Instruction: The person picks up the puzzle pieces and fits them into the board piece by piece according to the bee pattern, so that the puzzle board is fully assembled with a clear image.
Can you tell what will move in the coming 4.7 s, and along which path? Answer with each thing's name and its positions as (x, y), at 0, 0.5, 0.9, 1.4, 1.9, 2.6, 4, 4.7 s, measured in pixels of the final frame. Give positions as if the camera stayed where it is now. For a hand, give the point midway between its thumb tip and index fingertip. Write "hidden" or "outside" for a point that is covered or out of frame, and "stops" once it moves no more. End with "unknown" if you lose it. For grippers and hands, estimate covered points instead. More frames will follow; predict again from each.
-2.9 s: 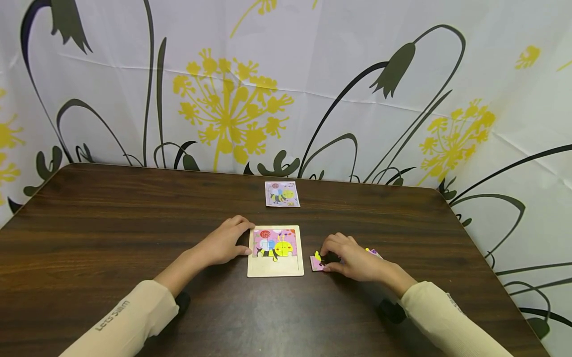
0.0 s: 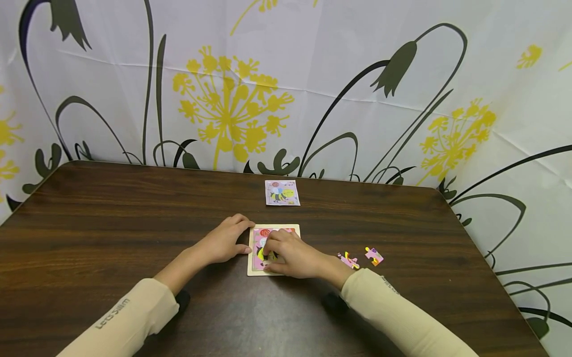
right hand: (255, 262) (252, 261) (251, 260) (251, 259) (249, 262) (253, 259) (333, 254) (338, 262)

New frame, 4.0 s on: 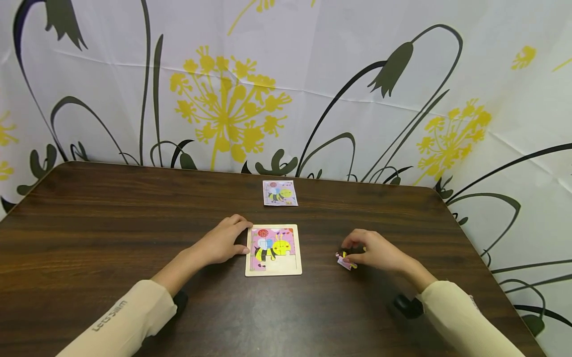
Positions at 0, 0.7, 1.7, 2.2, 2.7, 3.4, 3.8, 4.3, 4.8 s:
pink puzzle piece with bee belly: (346, 261) (345, 260) (345, 261) (343, 261) (334, 256) (301, 254) (283, 259) (274, 262) (273, 263)
right hand: (331, 254) (336, 261) (336, 262) (336, 262) (326, 256) (296, 253) (277, 259) (268, 262) (265, 261)

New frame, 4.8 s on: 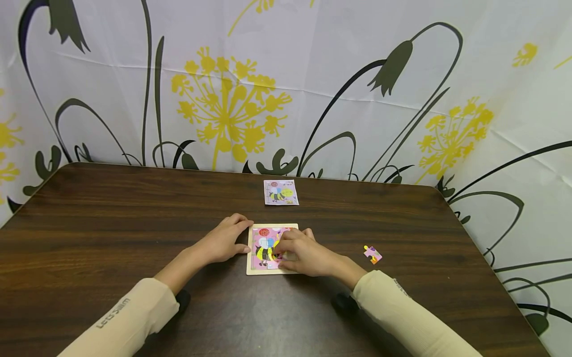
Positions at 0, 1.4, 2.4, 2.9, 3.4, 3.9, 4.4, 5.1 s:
right hand: (266, 260) (275, 254) (350, 249) (362, 253) (361, 254) (361, 255) (359, 254) (354, 253)

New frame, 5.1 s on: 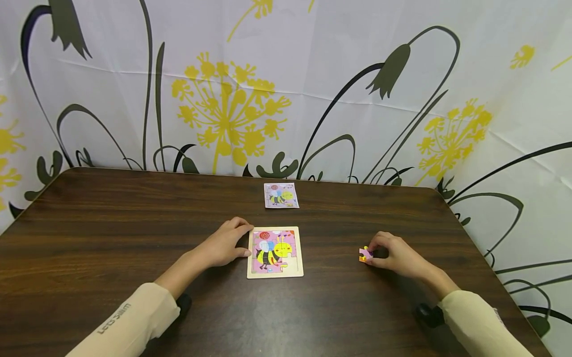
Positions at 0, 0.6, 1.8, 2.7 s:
pink puzzle piece with orange patch: (366, 255) (336, 251) (289, 263) (290, 264)
right hand: (355, 256) (326, 252) (281, 264) (282, 263)

